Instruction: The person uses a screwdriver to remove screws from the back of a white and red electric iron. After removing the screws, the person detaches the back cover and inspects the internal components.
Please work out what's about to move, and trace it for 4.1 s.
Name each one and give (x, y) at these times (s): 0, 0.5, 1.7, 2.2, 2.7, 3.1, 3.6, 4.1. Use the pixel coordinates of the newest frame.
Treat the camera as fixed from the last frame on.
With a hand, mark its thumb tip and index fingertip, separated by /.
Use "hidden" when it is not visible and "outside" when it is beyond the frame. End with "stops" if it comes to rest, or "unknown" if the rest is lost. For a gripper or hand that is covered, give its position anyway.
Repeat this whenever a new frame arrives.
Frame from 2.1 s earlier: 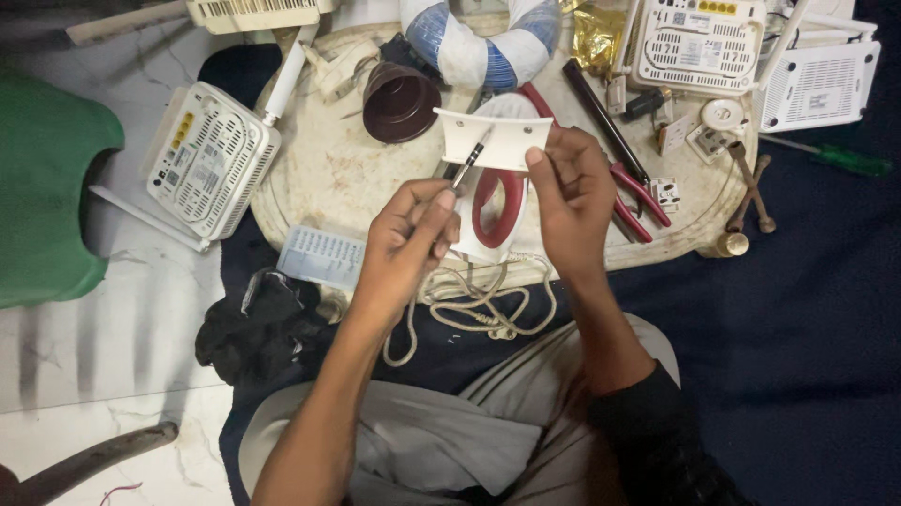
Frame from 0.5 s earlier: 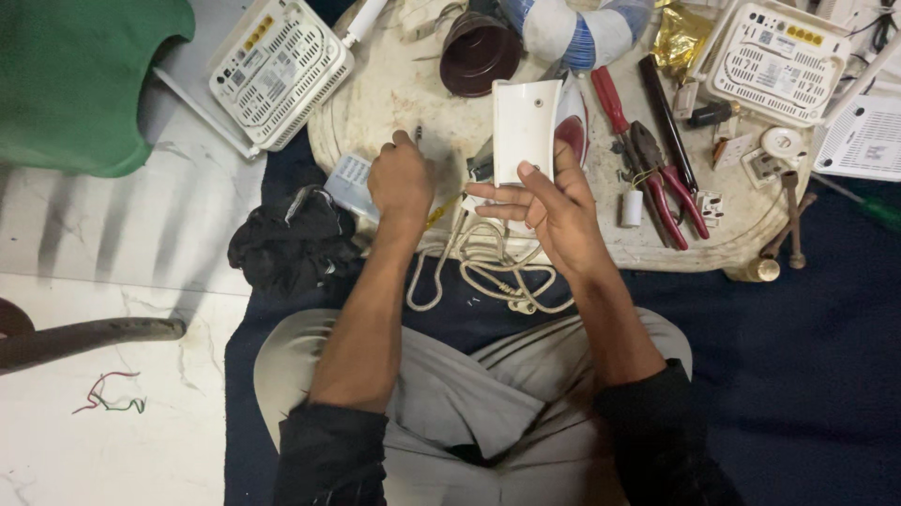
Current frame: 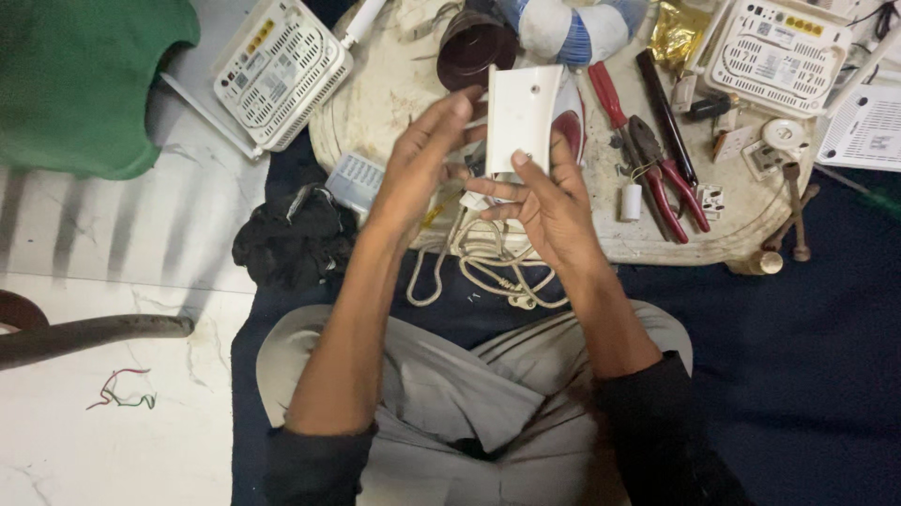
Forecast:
white plastic iron back cover: (522, 119) (517, 142) (456, 131) (458, 138) (502, 125) (477, 105) (483, 111) (546, 137)
white and red electric iron: (555, 138) (555, 138) (545, 143) (549, 135) (567, 137) (551, 136) (558, 138) (577, 163)
left hand: (454, 123)/(469, 109) (470, 149)/(477, 122) (420, 141)/(425, 139) (415, 141)/(430, 145) (468, 141)/(468, 127) (445, 136)/(450, 125) (442, 133)/(445, 126) (508, 176)/(502, 159)
right hand: (515, 147)/(515, 117) (531, 140)/(518, 114) (491, 202)/(520, 152) (523, 183)/(557, 133) (570, 142)/(591, 108) (573, 157)/(597, 125) (572, 148)/(572, 113) (580, 172)/(583, 129)

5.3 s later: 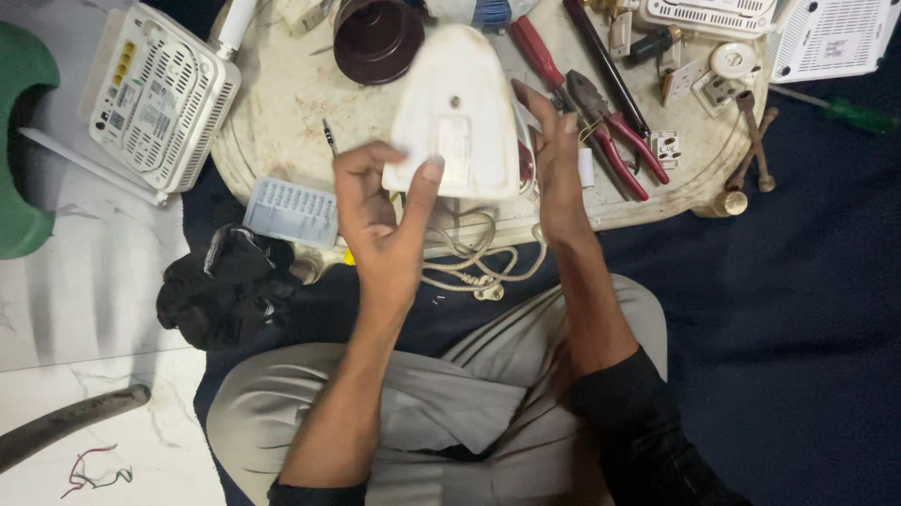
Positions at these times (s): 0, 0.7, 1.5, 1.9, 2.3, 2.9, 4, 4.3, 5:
white plastic iron back cover: (453, 119) (440, 162) (444, 181) (441, 183) (445, 175) (477, 101) (491, 84) stops
white and red electric iron: (521, 141) (468, 110) (468, 116) (461, 109) (466, 103) (470, 41) (498, 93) stops
left hand: (434, 171)/(396, 154) (399, 134)/(382, 119) (407, 139)/(401, 123) (424, 138)/(415, 103) (441, 126)/(427, 92) (446, 116)/(420, 66) (452, 104)/(428, 55) (441, 98)/(425, 62) (443, 100)/(430, 69)
right hand: (571, 101)/(507, 69) (445, 222)/(462, 122) (497, 164)/(496, 98) (492, 170)/(479, 101) (480, 210)/(473, 104) (487, 154)/(524, 55) (474, 171)/(558, 38) (486, 164)/(575, 31) (485, 170)/(555, 39)

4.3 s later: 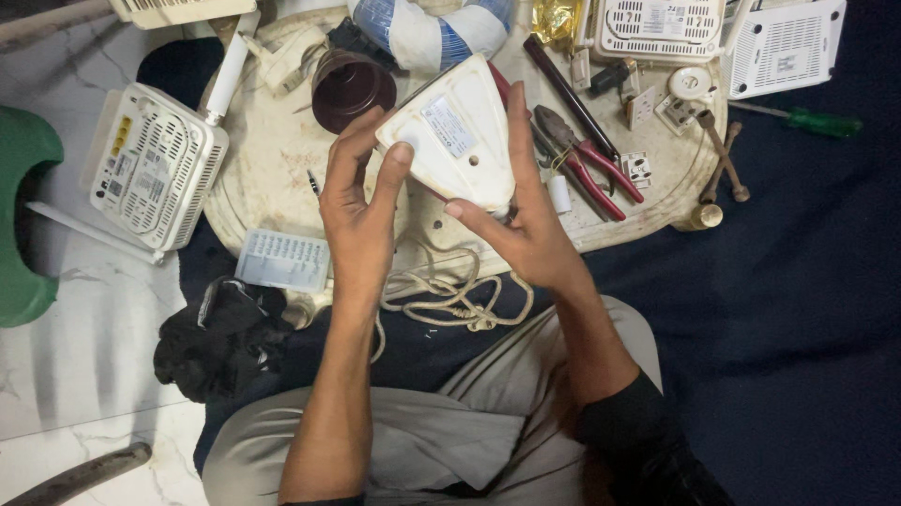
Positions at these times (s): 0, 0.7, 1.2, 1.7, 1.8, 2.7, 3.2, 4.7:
white plastic iron back cover: (452, 136) (452, 135) (454, 147) (449, 176) (449, 178) (447, 189) (447, 184) (433, 172)
white and red electric iron: (459, 143) (457, 144) (460, 152) (448, 129) (447, 127) (440, 135) (441, 131) (432, 121)
left hand: (406, 152)/(391, 123) (408, 154)/(396, 128) (443, 183)/(403, 121) (427, 201)/(412, 140) (428, 198)/(411, 143) (420, 191)/(411, 153) (411, 177)/(411, 147) (373, 154)/(384, 141)
right hand: (453, 207)/(517, 88) (454, 212)/(502, 95) (448, 222)/(509, 105) (432, 252)/(507, 113) (435, 255)/(506, 113) (437, 252)/(503, 122) (431, 246)/(510, 116) (425, 262)/(489, 120)

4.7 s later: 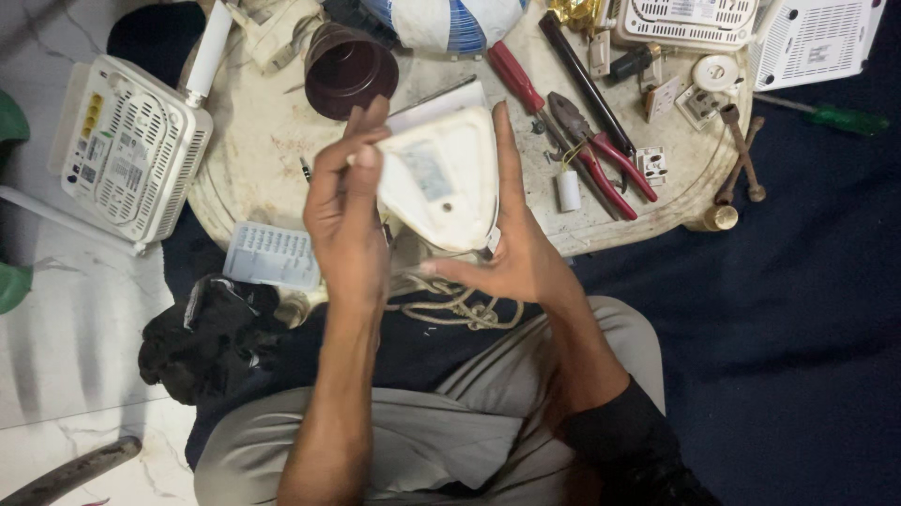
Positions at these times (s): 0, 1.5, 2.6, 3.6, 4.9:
white plastic iron back cover: (439, 176) (438, 173) (434, 172) (485, 144) (476, 153)
white and red electric iron: (439, 115) (437, 117) (441, 111) (457, 142) (451, 115)
left hand: (371, 155)/(384, 138) (395, 163)/(388, 145) (389, 157)/(374, 137) (433, 168)/(413, 126) (435, 179)/(410, 127)
right hand: (428, 272)/(506, 117) (437, 248)/(497, 115) (428, 239)/(497, 118) (471, 214)/(555, 93) (451, 236)/(532, 99)

